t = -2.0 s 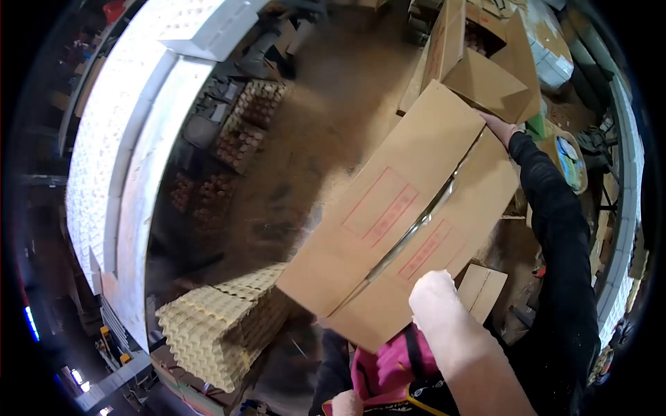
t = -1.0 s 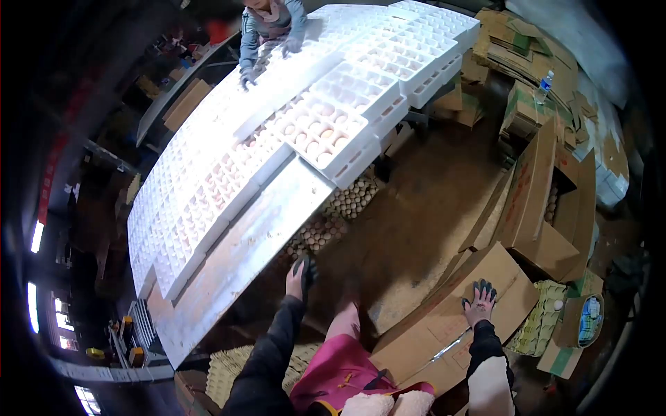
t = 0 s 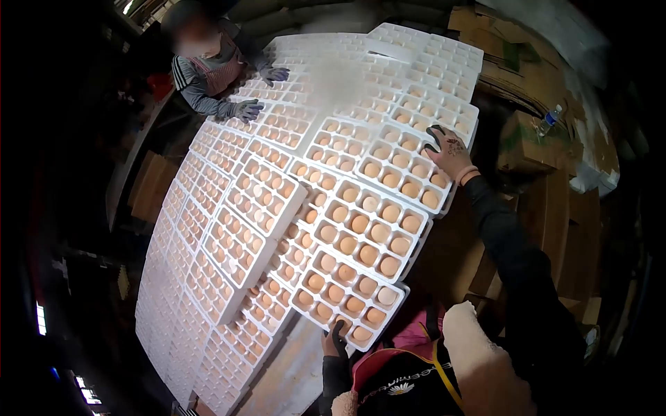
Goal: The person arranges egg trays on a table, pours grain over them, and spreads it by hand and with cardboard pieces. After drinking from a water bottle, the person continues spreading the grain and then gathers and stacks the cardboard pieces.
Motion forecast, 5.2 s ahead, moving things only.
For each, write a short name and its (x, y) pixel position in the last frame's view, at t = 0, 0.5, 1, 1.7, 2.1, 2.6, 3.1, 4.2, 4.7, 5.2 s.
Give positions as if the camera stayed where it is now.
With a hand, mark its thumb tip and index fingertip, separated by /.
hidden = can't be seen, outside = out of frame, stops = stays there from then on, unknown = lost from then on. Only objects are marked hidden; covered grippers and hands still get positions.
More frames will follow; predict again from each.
white foam egg tray: (347, 300) (339, 297) (344, 294) (315, 346) (278, 395) outside (267, 412) stops
white foam egg tray: (371, 229) (368, 229) (370, 227) (339, 280) (294, 355) (280, 406) (281, 393) stops
white foam egg tray: (408, 166) (393, 166) (401, 168) (377, 211) (326, 314) (295, 389) (295, 371) (292, 364) stops
white foam egg tray: (211, 286) (211, 286) (211, 286) (211, 286) (211, 286) (211, 286) (211, 286) (213, 326) (209, 399) (220, 414)
white foam egg tray: (263, 194) (263, 194) (263, 194) (263, 194) (263, 194) (263, 194) (263, 194) (266, 219) (249, 277) (210, 380)
left hand: (347, 331)/(341, 322) (350, 332)/(341, 323) (338, 325)/(336, 320) (305, 369)/(308, 365) (271, 409)/(275, 405) outside outside (210, 357)/(209, 355) outside outside
right hand: (428, 149)/(433, 131) (407, 155)/(409, 126) (406, 154)/(401, 120) (366, 202)/(356, 166) (311, 308)/(303, 274) (290, 388)/(281, 368) (283, 369)/(281, 347) (279, 234)/(279, 230) (278, 312)/(282, 297) outside/(205, 414)

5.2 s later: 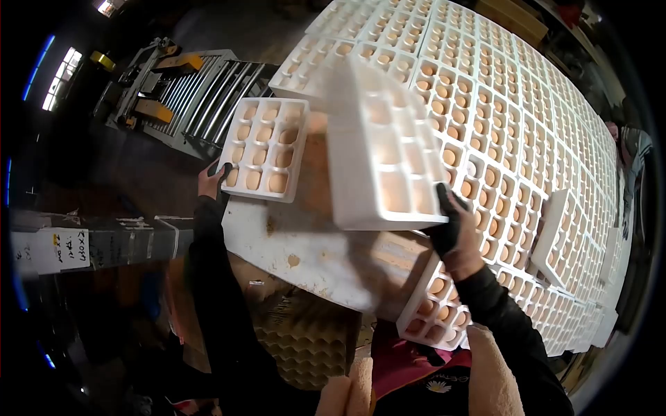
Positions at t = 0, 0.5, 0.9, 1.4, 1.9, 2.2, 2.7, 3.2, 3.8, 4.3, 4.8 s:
white foam egg tray: (265, 148) (265, 137) (277, 132) stops
white foam egg tray: (562, 237) (562, 237) (562, 237) (550, 232) (526, 277) (267, 300) (311, 261) (596, 320) (596, 320) (596, 320) hidden
white foam egg tray: (385, 146) (336, 156) (343, 154) stops
white foam egg tray: hidden (596, 253) (596, 253) (595, 259) (582, 259) (429, 325) (408, 297) (346, 259) stops
white foam egg tray: hidden hidden hidden hidden hidden hidden (599, 242) (599, 242) (593, 233) (334, 260) (220, 231)
white foam egg tray: hidden hidden hidden hidden hidden hidden (616, 284) (612, 271) (606, 269) (550, 266) (545, 271)
left hand: (224, 166)/(222, 159) (227, 147)/(225, 140) (304, 122)/(294, 105) (552, 245)/(541, 230) (477, 296)/(467, 279) (216, 310)/(204, 292) (266, 271)/(265, 257) (520, 255)/(532, 223) (567, 246)/(576, 235) (280, 327)/(274, 305) (201, 274)/(195, 261)
right hand: (434, 212)/(438, 189) (346, 199)/(346, 192) (483, 257)/(500, 232) (581, 268)/(598, 260) (573, 301)/(592, 279) (473, 325)/(460, 326) (424, 303)/(410, 299) (583, 281)/(596, 263) (583, 283)/(586, 276) (543, 303)/(550, 292) (545, 297)/(553, 285)

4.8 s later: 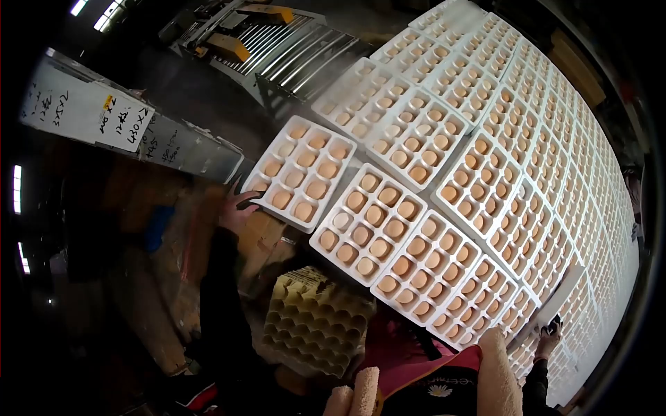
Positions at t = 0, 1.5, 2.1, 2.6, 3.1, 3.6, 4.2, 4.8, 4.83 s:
white foam egg tray: (552, 307) (528, 246) (514, 235) stops
left hand: (255, 210)/(253, 196) (507, 232)/(513, 212) outside unknown
right hand: (545, 329)/(555, 321) (515, 306)/(527, 290) unknown

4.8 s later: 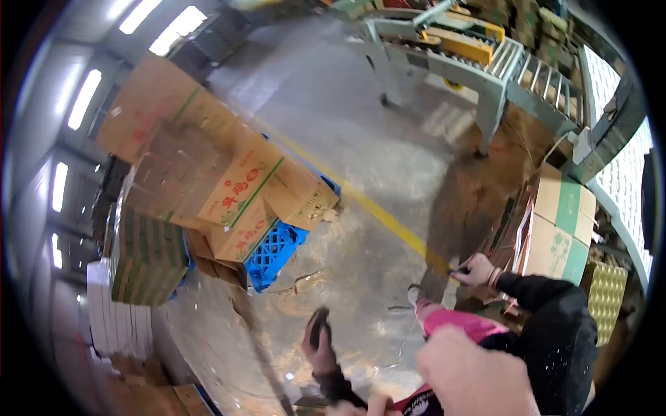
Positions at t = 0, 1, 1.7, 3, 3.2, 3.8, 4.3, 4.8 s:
green and brown cardboard sheets: (354, 6) (352, 5) outside (546, 236) (548, 226) (548, 226) hidden hidden
left hand: (328, 335)/(324, 319) (343, 10)/(345, 19) (374, 13)/(381, 18) (598, 257)/(607, 236) unknown
right hand: (453, 282)/(461, 280) (404, 147)/(404, 154) (359, 157)/(360, 171) outside outside unknown

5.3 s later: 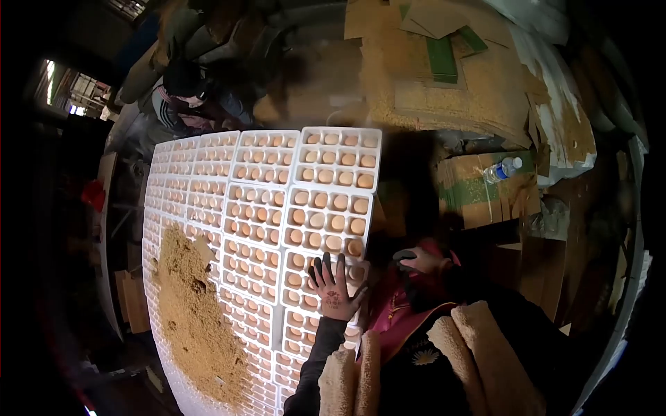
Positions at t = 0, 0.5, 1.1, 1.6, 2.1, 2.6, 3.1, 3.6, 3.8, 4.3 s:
bunch of brown cardboard pieces: hidden hidden hidden hidden hidden (173, 347) (177, 345) (199, 344) (199, 338) (210, 393)
brown cardboard piece: hidden hidden hidden hidden hidden (163, 229) (167, 216) (171, 282) (182, 288) (156, 273)
left hand: (363, 282)/(340, 254) (349, 158)/(327, 146) (349, 153)/(326, 139) (369, 133)/(350, 115) (349, 186)/(323, 172) (224, 333)/(208, 336) (189, 345)/(189, 334) (225, 321)/(215, 320) (222, 316)/(214, 316) (250, 390)/(248, 387)
right hand: (399, 262)/(395, 259) (395, 122)/(391, 124) (404, 102)/(400, 106) (383, 97)/(379, 101) (353, 126)/(348, 116) (245, 240)/(231, 230) (164, 216)/(166, 216) (186, 269)/(174, 281) (202, 274)/(186, 285) (191, 283)/(166, 273)

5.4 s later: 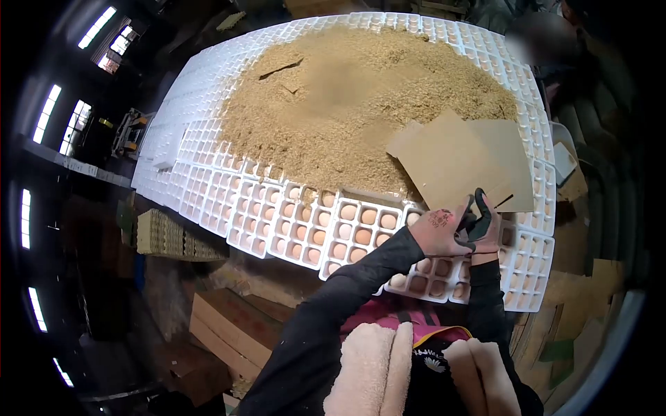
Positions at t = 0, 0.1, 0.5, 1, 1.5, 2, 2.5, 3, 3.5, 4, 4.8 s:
bunch of brown cardboard pieces: (453, 166) (443, 171) (328, 159) (288, 161) (294, 171) (478, 367) (573, 399) (576, 389) (579, 377) stops
brown cardboard piece: (505, 161) (495, 164) (406, 168) (407, 189) (408, 218) hidden hidden hidden hidden hidden hidden
brown cardboard piece: (281, 69) (281, 69) (275, 75) (271, 55) (250, 25) (535, 289) (586, 369) hidden hidden hidden hidden
clear water bottle with blue label: hidden hidden hidden hidden hidden (469, 401) (469, 401) (469, 401) (484, 403) (425, 392) (477, 389)
white bottle cap: hidden hidden hidden hidden hidden (474, 415) (474, 415) (474, 415) outside outside outside
left hand: (463, 232)/(462, 182) (403, 177)/(404, 149) (285, 82)/(289, 79) (253, 68)/(253, 66) (229, 52)/(225, 52) (509, 308)/(519, 310) (557, 369)/(568, 372) (486, 345)/(500, 343) (470, 390)/(504, 376) (421, 406)/(450, 398) outside/(506, 403)
right hand: (487, 198)/(477, 190) (482, 198)/(473, 192) (376, 216)/(388, 213) (333, 223)/(345, 225) (362, 265)/(371, 262) (469, 346)/(481, 342) (559, 381)/(562, 374) (476, 415)/outside (488, 415)/outside outside unknown

